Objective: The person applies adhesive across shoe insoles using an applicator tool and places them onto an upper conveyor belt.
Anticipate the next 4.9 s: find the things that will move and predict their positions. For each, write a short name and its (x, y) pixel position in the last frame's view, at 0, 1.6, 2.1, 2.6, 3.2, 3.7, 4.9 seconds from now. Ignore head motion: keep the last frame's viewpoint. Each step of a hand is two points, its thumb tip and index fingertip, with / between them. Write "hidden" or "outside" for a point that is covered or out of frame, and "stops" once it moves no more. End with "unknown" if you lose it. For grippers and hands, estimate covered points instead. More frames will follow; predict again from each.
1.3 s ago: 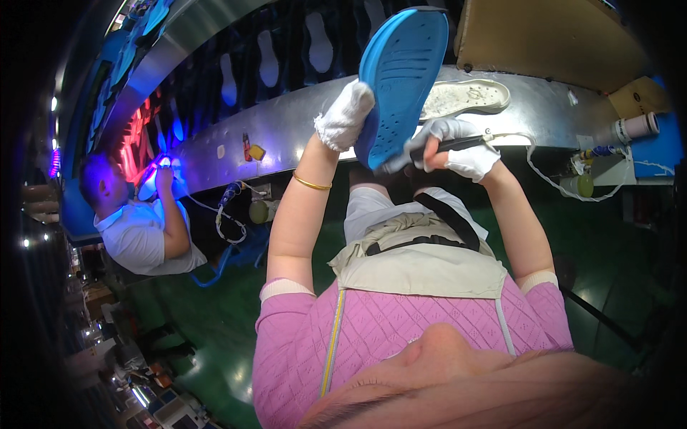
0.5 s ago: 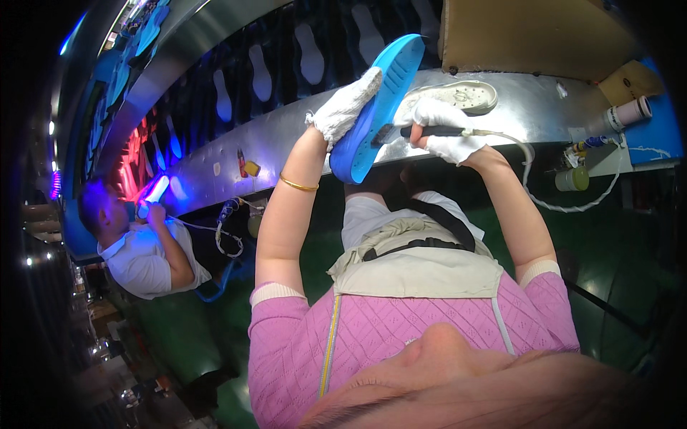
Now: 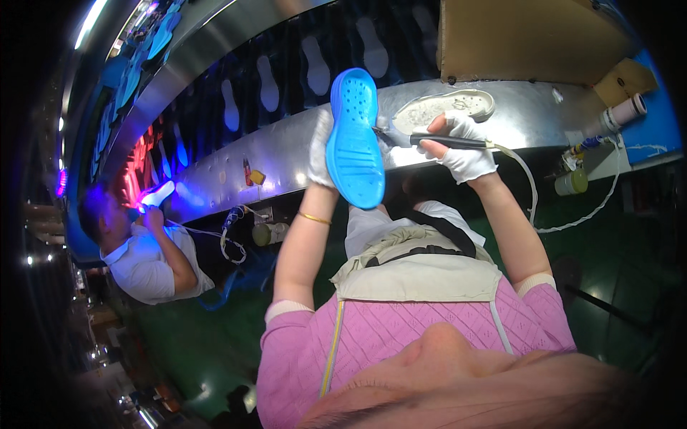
black brush applicator with hose: (432, 139) (414, 171) (411, 165) (411, 181) (410, 159) (441, 144) (419, 140)
blue shoe insole: (355, 139) (356, 110) (338, 100) (340, 88) (396, 98) (414, 126) (376, 120)
left hand: (326, 117)/(370, 111) (309, 141)/(363, 110) (297, 132)/(341, 96) (294, 108)/(341, 83) (348, 79)/(389, 89) (395, 99)/(406, 114) (330, 130)/(375, 118)
right hand: (422, 145)/(429, 131) (404, 178)/(406, 171) (399, 169)/(401, 165) (403, 191)/(402, 184) (405, 171)/(402, 164) (434, 165)/(429, 157) (405, 146)/(403, 138)

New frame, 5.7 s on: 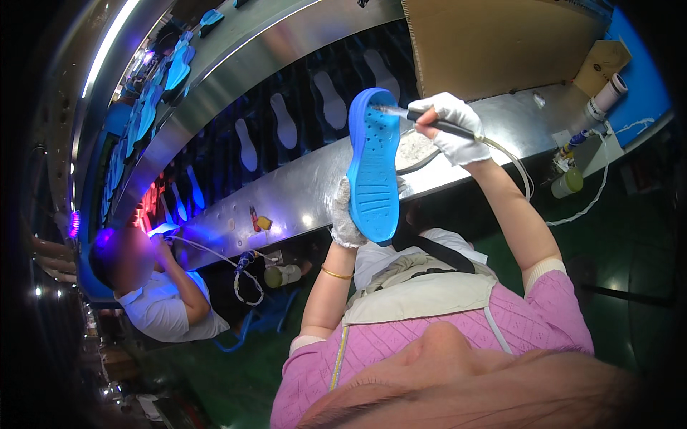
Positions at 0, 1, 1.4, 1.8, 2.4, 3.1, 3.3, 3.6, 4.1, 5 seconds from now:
black brush applicator with hose: (427, 120) (439, 152) (449, 152) (447, 155) (439, 172) (391, 190) (384, 209) (392, 229) (413, 206) (405, 198)
blue shoe insole: (375, 166) (223, 1) outside outside hidden hidden hidden hidden hidden hidden
blue shoe insole: (179, 66) (179, 66) (179, 66) (176, 74) (341, 247) (375, 211) (368, 212) (363, 216) (357, 190) (327, 157)
left hand: (339, 178)/(380, 162) (244, 12)/(229, 5) (200, 63)/(188, 52) (185, 90)/(171, 94) (261, 170)/(293, 182) (323, 192)/(363, 167) (316, 191)/(358, 169) (311, 193)/(360, 174) (319, 197)/(377, 169) (285, 196)/(342, 136)
right hand: (419, 135)/(421, 129) (444, 159)/(449, 152) (442, 161)/(448, 150) (438, 163)/(444, 154) (432, 174)/(438, 164) (382, 198)/(384, 183) (381, 214)/(378, 200) (390, 235)/(387, 226) (406, 217)/(407, 211) (402, 215)/(399, 205)

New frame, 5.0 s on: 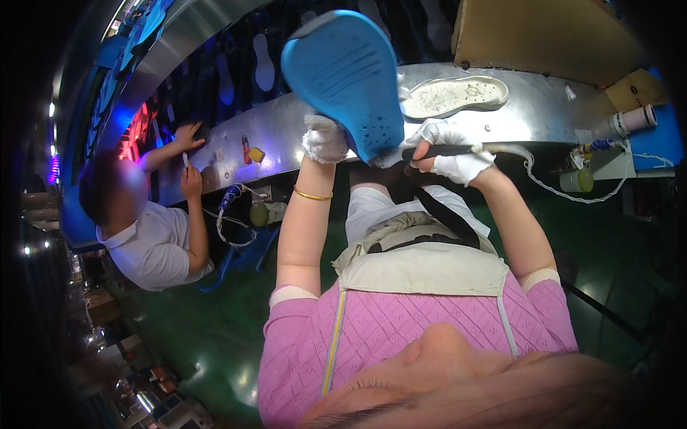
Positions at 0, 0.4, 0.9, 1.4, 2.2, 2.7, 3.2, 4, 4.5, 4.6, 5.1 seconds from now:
black brush applicator with hose: (427, 151) (424, 154) (433, 116) (447, 114) (428, 168) (435, 153) (432, 153) (424, 168) (421, 155) (418, 152) (437, 138)
blue shoe insole: (354, 86) (393, 90) (388, 96) (347, 112) (393, 133) (376, 132) (366, 90) (357, 75) (397, 76) (403, 84) (425, 109)
left hand: (293, 125)/(370, 69) (377, 66)/(401, 75) (390, 61)/(393, 75) (297, 77)/(353, 70) (348, 113)/(392, 98) (317, 118)/(371, 93) (318, 124)/(366, 91) (304, 95)/(360, 62) (341, 64)/(389, 70) (356, 63)/(396, 76) (400, 78)/(416, 99)
right hand: (420, 168)/(420, 157) (423, 165)/(419, 160) (428, 132)/(426, 127) (439, 123)/(446, 112) (421, 167)/(420, 153) (426, 159)/(425, 147) (419, 164)/(421, 159) (416, 182)/(416, 175) (421, 164)/(419, 158) (419, 164)/(415, 159) (432, 156)/(427, 145)

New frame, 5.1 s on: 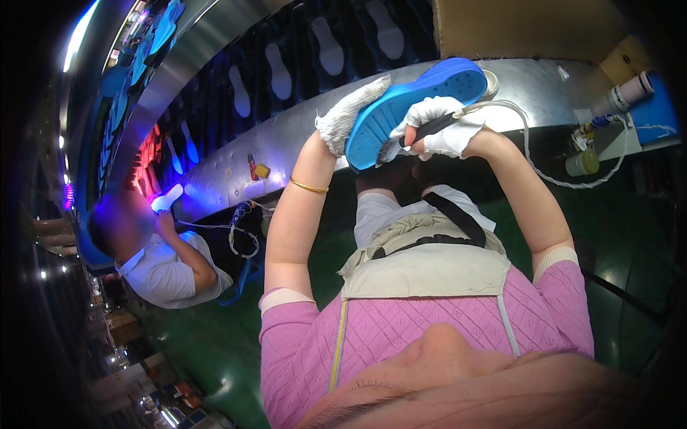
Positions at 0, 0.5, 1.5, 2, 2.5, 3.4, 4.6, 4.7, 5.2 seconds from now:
black brush applicator with hose: (422, 132) (410, 162) (413, 114) (406, 111) (425, 107) (455, 97) (455, 126) (447, 128) (390, 126)
blue shoe insole: (405, 105) (365, 78) (368, 97) (364, 108) (358, 114) outside outside outside hidden
blue shoe insole: hidden hidden (167, 22) (167, 22) (167, 22) (167, 22) (331, 186) (355, 193) (385, 163)
left hand: (379, 80)/(399, 98) (323, 91)/(370, 75) (325, 115)/(367, 96) (322, 119)/(368, 103) (321, 123)/(367, 107) outside (239, 92)/(276, 112) (283, 118)/(328, 109) (321, 135)/(362, 107)
right hand: (419, 150)/(413, 140) (398, 169)/(398, 159) (397, 123)/(397, 113) (398, 120)/(398, 109) (428, 115)/(423, 110) (448, 106)/(450, 102) (445, 129)/(456, 122) (434, 133)/(446, 122) (378, 131)/(388, 121)

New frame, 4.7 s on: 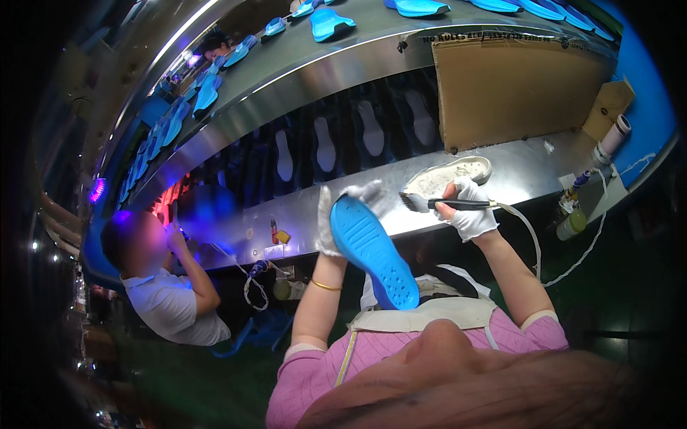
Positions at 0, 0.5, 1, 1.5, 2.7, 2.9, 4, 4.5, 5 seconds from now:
black brush applicator with hose: (447, 204) (404, 201) (402, 227) (435, 240) (421, 211) (411, 218) (431, 189) (427, 189) (418, 229)
blue shoe insole: (372, 251) (397, 231) (378, 230) (399, 231) (369, 168) (380, 171) (345, 192) (406, 224) (388, 212)
left hand: (322, 185)/(358, 183) (348, 205)/(381, 186) (330, 201)/(373, 189) (367, 217)/(403, 208) (336, 182)/(384, 163) (364, 155)/(388, 162) (322, 169)/(357, 164) (376, 200)/(408, 193) (352, 195)/(382, 184)
right hand: (437, 208)/(446, 199) (394, 204)/(402, 197) (398, 237)/(398, 226) (424, 244)/(428, 237) (417, 227)/(415, 219) (412, 223)/(410, 219) (425, 196)/(428, 189) (417, 195)/(422, 188) (411, 230)/(411, 222)

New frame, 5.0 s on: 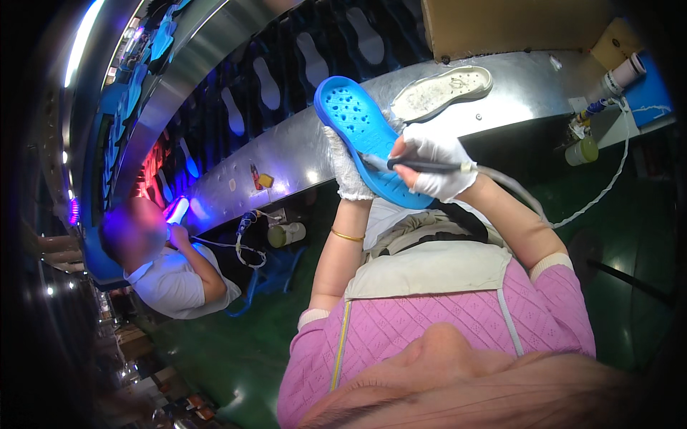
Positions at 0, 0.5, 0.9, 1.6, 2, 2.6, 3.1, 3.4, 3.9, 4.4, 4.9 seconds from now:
black brush applicator with hose: (410, 164) (425, 130) (415, 147) (412, 156) (408, 151) (419, 128) (416, 152) (412, 131) (412, 105) (406, 155) (426, 126)
blue shoe insole: (370, 143) (368, 127) (344, 104) (339, 92) (354, 86) (402, 102) (367, 87) (371, 102) (372, 124) (364, 123) (354, 120)
left hand: (324, 130)/(359, 109) (312, 146)/(358, 112) (305, 140)/(350, 104) (295, 123)/(340, 87) (299, 101)/(351, 80) (371, 80)/(394, 94) (328, 102)/(374, 86) (326, 122)/(363, 103) (325, 140)/(373, 117) (323, 138)/(365, 121) (315, 132)/(362, 113)
right hand: (401, 165)/(400, 157) (416, 140)/(417, 131) (402, 163)/(406, 152) (403, 168)/(403, 163) (406, 166)/(408, 158) (421, 149)/(416, 139) (405, 165)/(404, 155) (397, 150)/(398, 138) (401, 112)/(401, 106) (402, 162)/(400, 152) (426, 129)/(422, 127)

